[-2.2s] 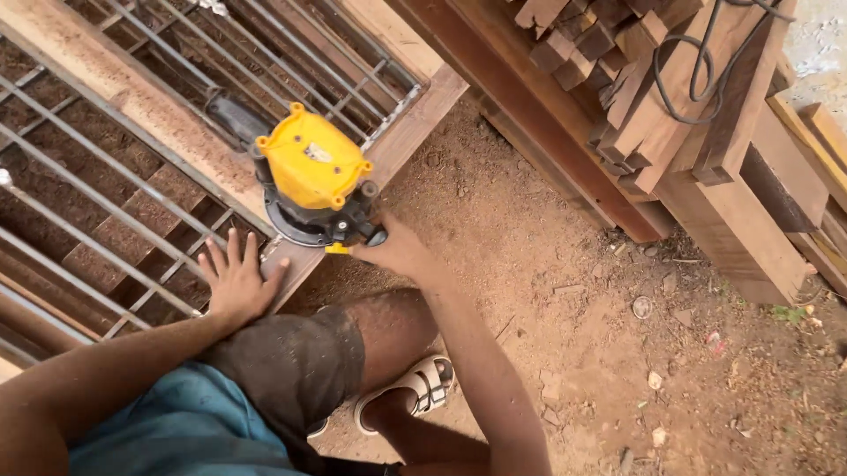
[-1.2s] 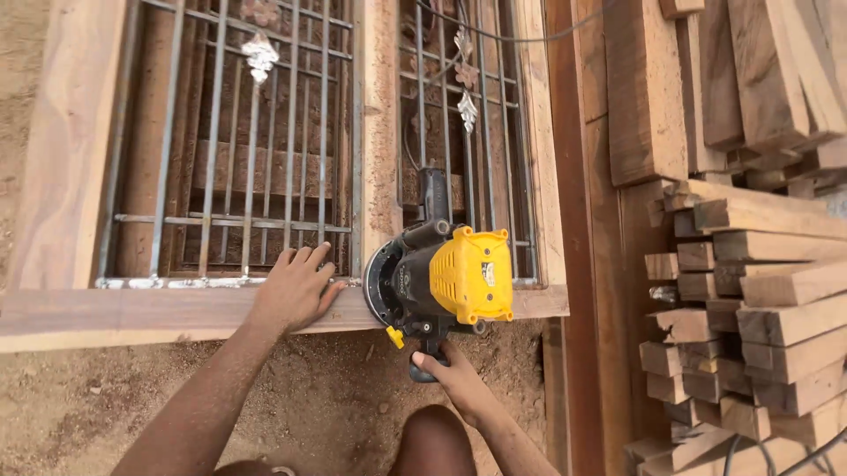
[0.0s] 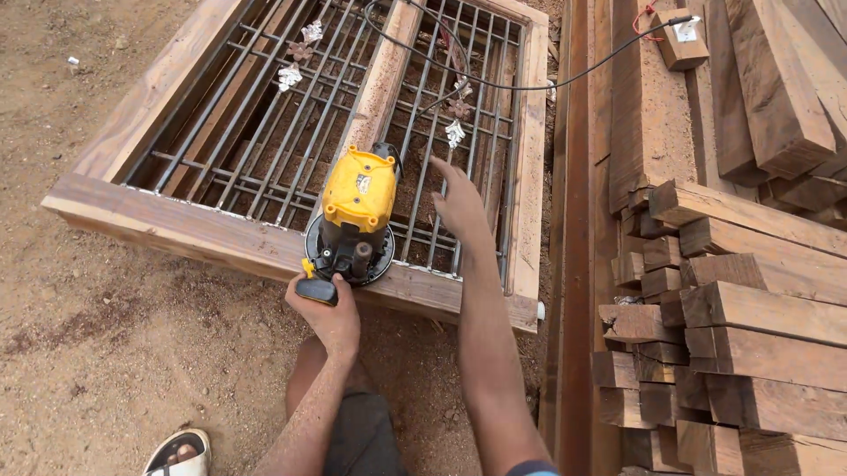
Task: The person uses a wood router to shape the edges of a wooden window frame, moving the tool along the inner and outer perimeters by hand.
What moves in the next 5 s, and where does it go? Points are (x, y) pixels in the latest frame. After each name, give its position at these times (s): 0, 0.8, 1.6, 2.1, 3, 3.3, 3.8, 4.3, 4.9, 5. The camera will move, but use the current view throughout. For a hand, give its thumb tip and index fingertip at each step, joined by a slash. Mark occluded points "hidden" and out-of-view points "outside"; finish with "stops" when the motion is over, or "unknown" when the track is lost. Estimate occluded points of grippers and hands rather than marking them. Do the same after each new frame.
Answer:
yellow and black wood router: (355, 218) (360, 220) (357, 217) (373, 210) (381, 201) (382, 195) (391, 181) (397, 154) (385, 178) (384, 194)
left hand: (340, 277)/(300, 274) (334, 276)/(303, 273) (292, 203)/(273, 187) (331, 252)/(301, 234) (324, 227)/(315, 211) (329, 225)/(316, 209) (347, 211)/(321, 192) (345, 188)/(333, 170) (346, 209)/(325, 189) (348, 222)/(319, 202)
right hand: (434, 200)/(431, 172) (374, 193)/(360, 174) (390, 256)/(401, 229) (394, 262)/(408, 246) (398, 262)/(411, 244) (398, 258)/(413, 238) (405, 239)/(421, 229) (412, 216)/(429, 208) (408, 243)/(423, 230) (405, 257)/(421, 244)

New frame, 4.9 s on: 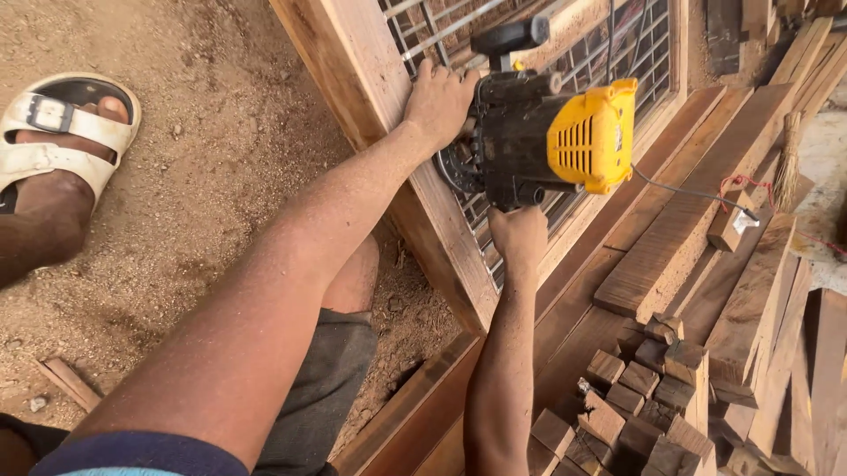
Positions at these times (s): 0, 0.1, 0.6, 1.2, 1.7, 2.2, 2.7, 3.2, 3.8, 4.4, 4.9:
yellow and black wood router: (536, 135) (523, 151) (518, 159) (539, 149) (540, 134) (530, 139) (488, 138) (490, 122) (494, 118) (505, 114) (526, 116)
left hand: (463, 115)/(466, 74) (459, 133)/(453, 84) (447, 139)/(439, 83) (446, 111)/(453, 75) (450, 95)/(460, 63) (447, 90)/(444, 87) (436, 75)/(435, 73) (447, 55)/(447, 50) (457, 49)/(455, 49) (471, 56)/(468, 47) (460, 89)/(466, 57)
right hand: (496, 211)/(512, 209) (484, 222)/(502, 221) (472, 227)/(485, 233) (486, 204)/(495, 211) (495, 198)/(505, 204) (510, 187)/(530, 180) (517, 181)/(544, 169) (517, 175)/(552, 161) (523, 168)/(534, 167) (531, 167)/(548, 159) (506, 196)/(524, 193)

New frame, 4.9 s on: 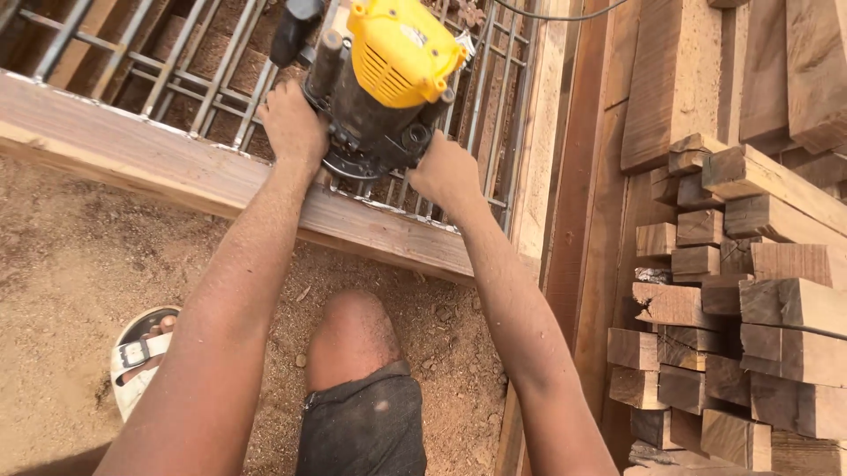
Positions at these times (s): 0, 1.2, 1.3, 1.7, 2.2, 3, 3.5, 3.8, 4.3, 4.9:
yellow and black wood router: (380, 90) (361, 150) (361, 152) (366, 154) (375, 151) (386, 111) (391, 101) (395, 97) (396, 73) (404, 68)
left hand: (321, 115)/(299, 89) (291, 180)/(271, 152) (290, 179)/(270, 150) (290, 171)/(270, 141) (292, 160)/(276, 129) (303, 121)/(294, 99) (311, 116)/(298, 92) (317, 115)/(308, 104) (325, 96)/(304, 80) (335, 88)/(316, 78)
right hand: (414, 170)/(432, 152) (394, 219)/(425, 183) (393, 219)/(421, 187) (394, 214)/(411, 187) (400, 219)/(418, 201) (399, 175)/(431, 141) (396, 159)/(428, 135) (394, 155)/(427, 133) stops

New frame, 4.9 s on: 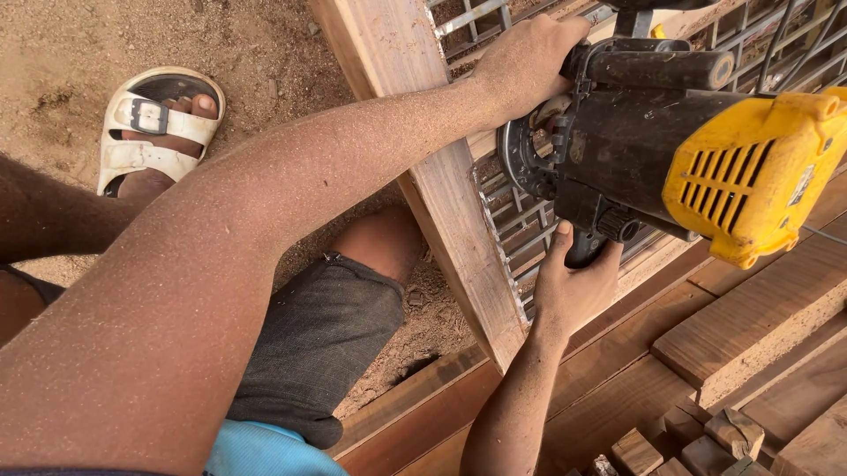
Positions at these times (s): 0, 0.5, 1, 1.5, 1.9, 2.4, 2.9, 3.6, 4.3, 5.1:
yellow and black wood router: (662, 159) (668, 154) (672, 148) (679, 140) (674, 135) (668, 137) (606, 133) (570, 157) (509, 119) (540, 116)
left hand: (571, 78)/(570, 50) (585, 72)/(580, 50) (588, 72)/(595, 32) (586, 72)/(582, 39) (581, 67)/(572, 56) (578, 71)/(571, 58) (575, 76)/(569, 60) (510, 87)/(515, 68) (462, 94)/(473, 51) (495, 98)/(506, 57)
right hand: (563, 219)/(598, 222) (563, 215)/(588, 230) (570, 211)/(600, 219) (582, 209)/(607, 219) (590, 204)/(613, 217) (608, 197)/(636, 205) (610, 187)/(643, 194) (518, 275)/(552, 267) (475, 289)/(529, 278) (506, 277)/(548, 261)

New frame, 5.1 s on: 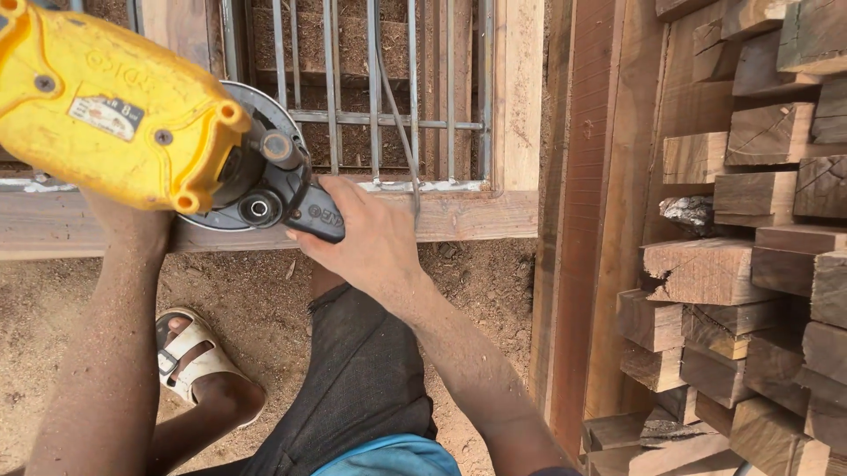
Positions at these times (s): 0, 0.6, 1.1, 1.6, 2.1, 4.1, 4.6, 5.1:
yellow and black wood router: (152, 135) (203, 51) (233, 23) outside outside hidden hidden hidden
black power cord: (394, 112) (394, 112) (394, 112) (394, 112) (394, 112) (394, 112) outside outside
left hand: (169, 147)/(135, 121) (151, 40)/(129, 23) (143, 16)/outside (128, 17)/outside outside unknown
right hand: (295, 235)/(323, 175) (297, 120)/(319, 65) (295, 60)/outside (329, 62)/(336, 5) (307, 55)/(312, 6) outside outside (304, 77)/(336, 30)

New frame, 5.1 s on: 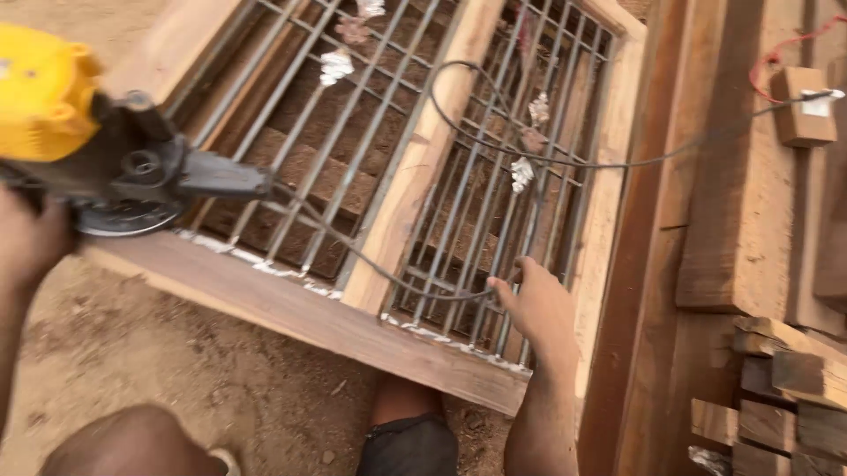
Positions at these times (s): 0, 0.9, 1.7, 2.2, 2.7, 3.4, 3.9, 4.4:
yellow and black wood router: hidden (120, 140) (99, 143) (102, 144) (97, 142) (86, 138) (85, 128) (95, 122)
right hand: (479, 281)/(503, 262) (161, 217)/(209, 177) (139, 221)/(200, 186) (142, 221)/(197, 190) (139, 221)/(192, 189) (144, 219)/(196, 185) (140, 213)/(191, 182) (144, 212)/(195, 182)

